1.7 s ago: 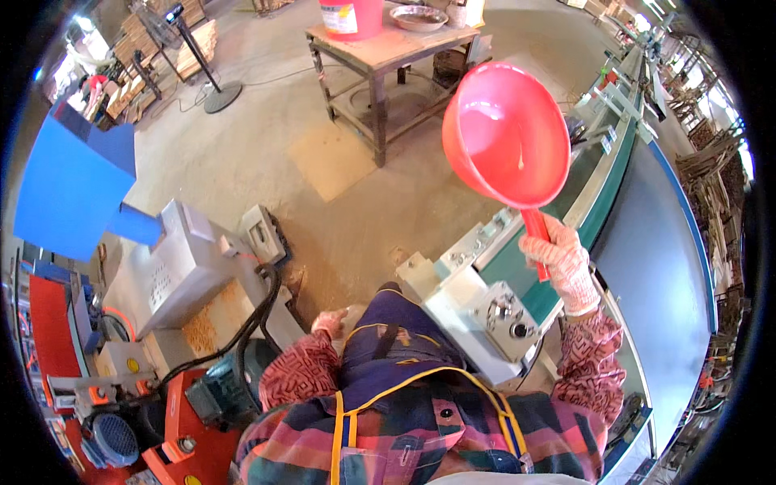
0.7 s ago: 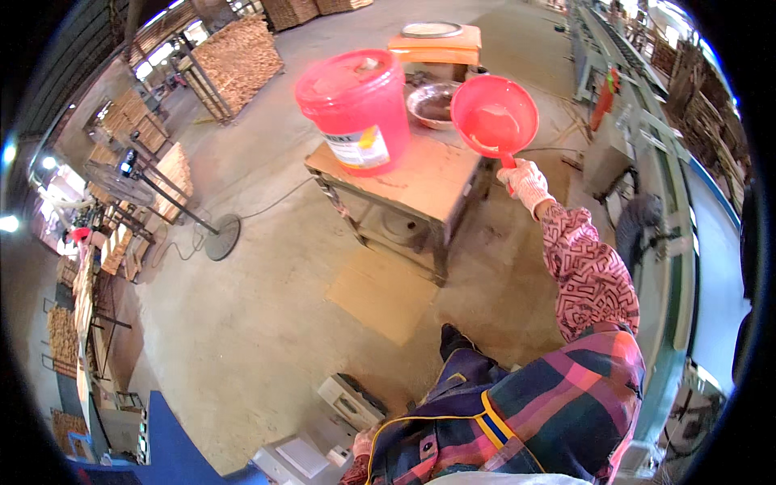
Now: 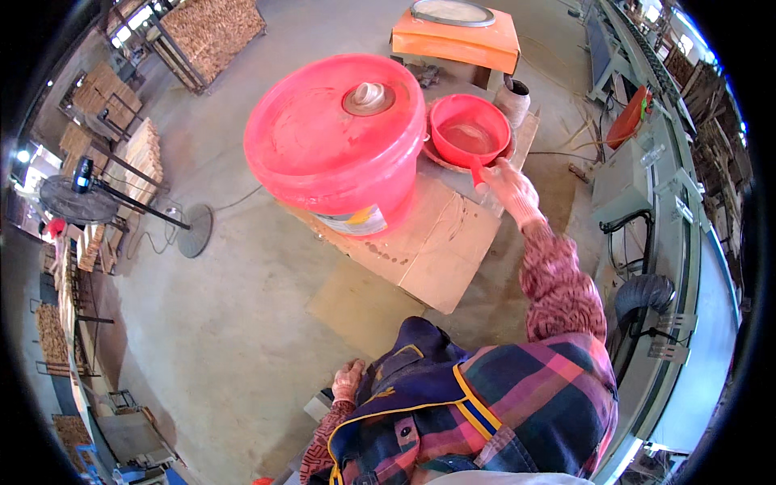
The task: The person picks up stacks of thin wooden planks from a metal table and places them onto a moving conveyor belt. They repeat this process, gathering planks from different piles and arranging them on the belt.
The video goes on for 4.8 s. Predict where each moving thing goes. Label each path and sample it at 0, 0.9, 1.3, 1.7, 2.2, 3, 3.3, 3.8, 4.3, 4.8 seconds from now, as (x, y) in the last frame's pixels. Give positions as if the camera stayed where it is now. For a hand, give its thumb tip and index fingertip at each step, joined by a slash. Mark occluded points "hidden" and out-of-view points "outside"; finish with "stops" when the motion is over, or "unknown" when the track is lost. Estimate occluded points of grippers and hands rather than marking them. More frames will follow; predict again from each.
left hand: (362, 363)/(359, 362) (230, 328)/(233, 326) (220, 379)/(222, 380) (181, 369)/(185, 371) (135, 344)/(135, 344) (103, 324)/(104, 325) (95, 312)/(97, 312) (72, 307)/(74, 310) (71, 307)/(72, 314) (68, 301)/(71, 308)
right hand: (488, 168)/(501, 166) (234, 315)/(238, 313) (201, 274)/(202, 275) (153, 308)/(152, 308) (139, 283)/(140, 284) (103, 285)/(105, 284) (98, 278)/(100, 277) (80, 282)/(82, 283) (68, 278)/(69, 276) (69, 282)/(69, 281)

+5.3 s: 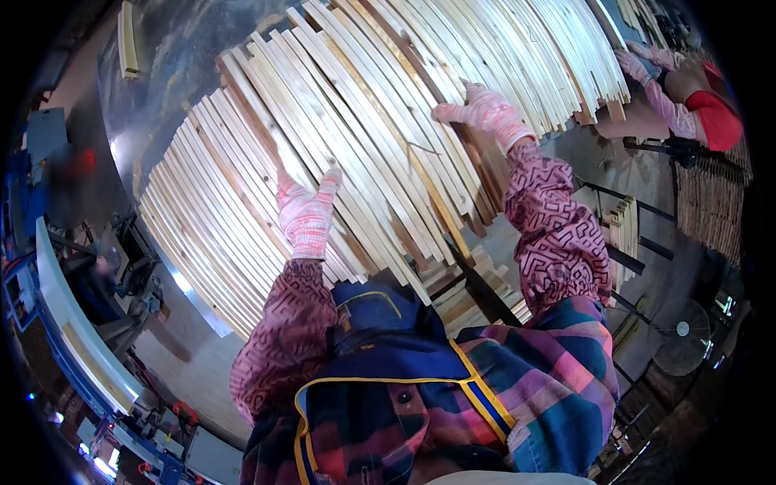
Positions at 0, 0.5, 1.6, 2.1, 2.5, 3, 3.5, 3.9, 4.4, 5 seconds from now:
bundle of mixed light and dark wooden strips: (370, 152) (357, 135) (239, 130) (260, 192) (292, 198) (294, 213) (307, 193) (312, 197) (325, 240) (357, 314)
left hand: (337, 175)/(277, 170) (282, 149)/(254, 156) (209, 241)/(226, 195) (234, 286)/(228, 265) (315, 261)/(335, 254) (211, 169)/(190, 147) (220, 131)/(211, 111) (224, 166)/(206, 165) (238, 206)/(232, 180) (251, 258)/(249, 267)
right hand: (439, 111)/(473, 83) (446, 66)/(461, 54) (422, 118)/(411, 79) (222, 101)/(266, 45) (214, 156)/(243, 127) (457, 211)/(479, 193) (321, 257)/(363, 246) (314, 264)/(369, 246) (374, 273)/(409, 236) (376, 380)/(417, 336)

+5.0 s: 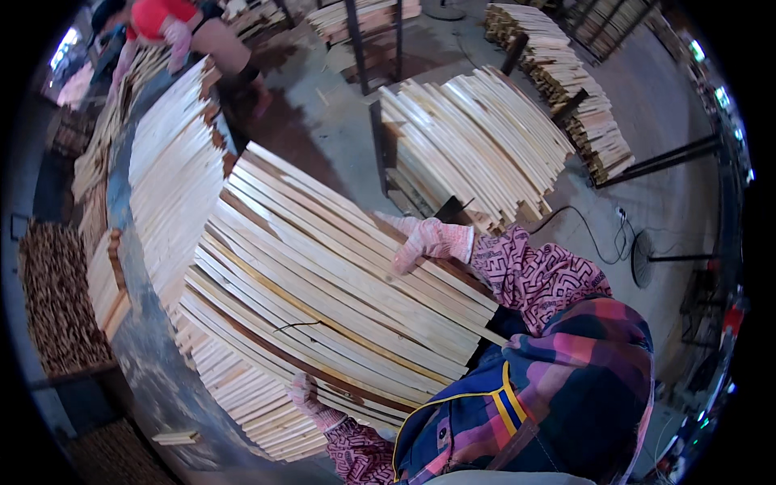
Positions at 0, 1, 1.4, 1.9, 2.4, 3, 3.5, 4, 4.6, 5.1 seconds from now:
bundle of mixed light and dark wooden strips: (337, 289) (393, 200) (402, 177) (400, 174) (385, 191) (352, 160) (352, 160) (352, 160) (352, 160) hidden
wide batch of pale wooden strips: (236, 376) (236, 376) (236, 376) (236, 376) (236, 376) (236, 376) (236, 376) (189, 360) (196, 350) (198, 366)
left hand: (298, 375)/(308, 379) (327, 284)/(328, 268) (356, 208)/(331, 204) (359, 218)/(342, 221) (325, 229)/(309, 236) (326, 409)/(321, 392) (231, 422)/(232, 423) (207, 424)/(212, 419) (211, 421)/(213, 420) (209, 431)/(213, 426)
right hand: (397, 271)/(363, 225) (482, 155)/(504, 156) (462, 129)/(472, 120) (359, 196)/(387, 181) (338, 218)/(364, 182) (334, 270)/(356, 242) (213, 365)/(210, 347) (146, 282)/(159, 279) (181, 302)/(183, 290) (144, 301)/(144, 291)

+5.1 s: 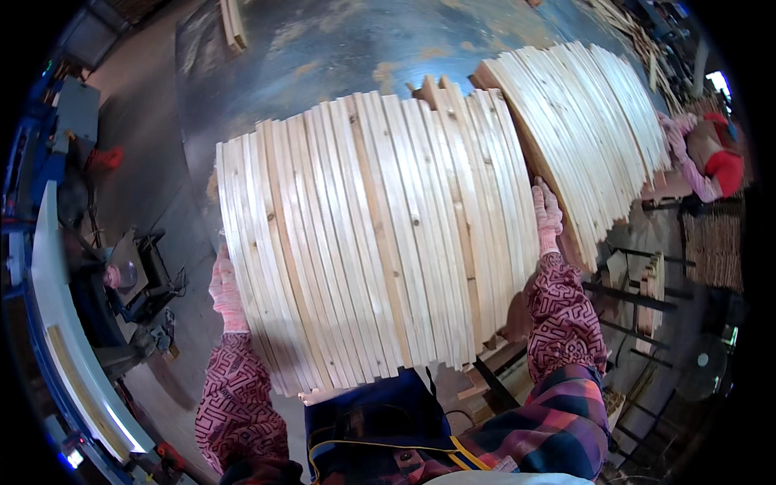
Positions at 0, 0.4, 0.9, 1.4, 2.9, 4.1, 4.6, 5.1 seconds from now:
wide batch of pale wooden strips: (376, 236) (370, 279) (330, 421) (299, 459) (164, 461) (140, 428) (132, 431) (135, 439)
few thin wooden strips: hidden hidden hidden hidden hidden (153, 446) (153, 446) (177, 430)
left hand: (225, 260)/(226, 246) (212, 293)/(243, 273) (225, 438)/(238, 425) outside outside (117, 464)/(104, 459) (127, 462)/(104, 451) (137, 462)/(111, 442)
right hand: (536, 190)/(539, 182) (541, 249)/(514, 245) unknown

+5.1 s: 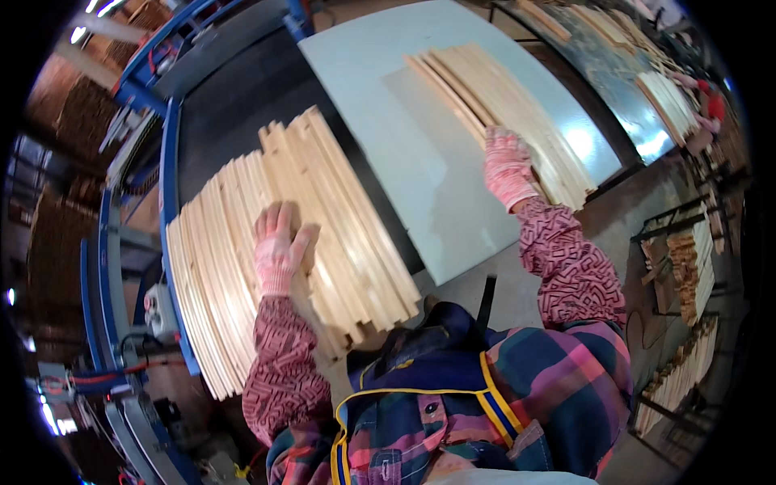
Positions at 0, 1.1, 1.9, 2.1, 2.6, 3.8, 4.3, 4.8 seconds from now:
wide batch of pale wooden strips: (291, 249) (277, 262) (222, 90) (222, 90) (222, 90) hidden hidden hidden
few thin wooden strips: (479, 127) (369, 191) (316, 97) (316, 97) hidden hidden hidden hidden
left hand: (309, 232)/(288, 206) (161, 322)/(143, 319) (250, 297)/(214, 286) (513, 307)/(510, 272) (619, 289)/(620, 274) (672, 165)/(667, 165) (659, 120)/(652, 116) (653, 111)/(643, 110)
right hand: (494, 156)/(493, 127) (414, 211)/(417, 197) (449, 257)/(452, 232) (506, 303)/(504, 287) (611, 280)/(613, 272) (678, 162)/(673, 164) (687, 135)/(686, 135) (680, 104)/(682, 109)

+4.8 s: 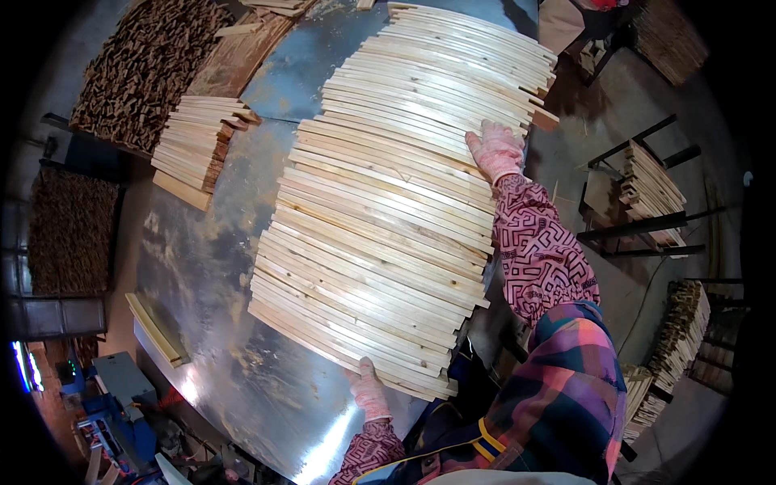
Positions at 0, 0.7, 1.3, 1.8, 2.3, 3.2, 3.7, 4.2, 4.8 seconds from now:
wide batch of pale wooden strips: (382, 249) (374, 270) (381, 273) (388, 274) (384, 273) (375, 321) (314, 338) (296, 345) (332, 316)
left hand: (364, 360)/(346, 364) (334, 359)/(320, 368) (334, 370)/(316, 378) (310, 385)/(305, 382) (279, 368)/(294, 341) (315, 419)/(322, 394) (329, 434)/(321, 416) (321, 448)/(312, 435) (313, 423)/(306, 412)
right hand: (472, 132)/(490, 127) (434, 146)/(459, 138) (444, 188)/(464, 166) (466, 166)/(464, 133) (447, 141)/(432, 138) unknown

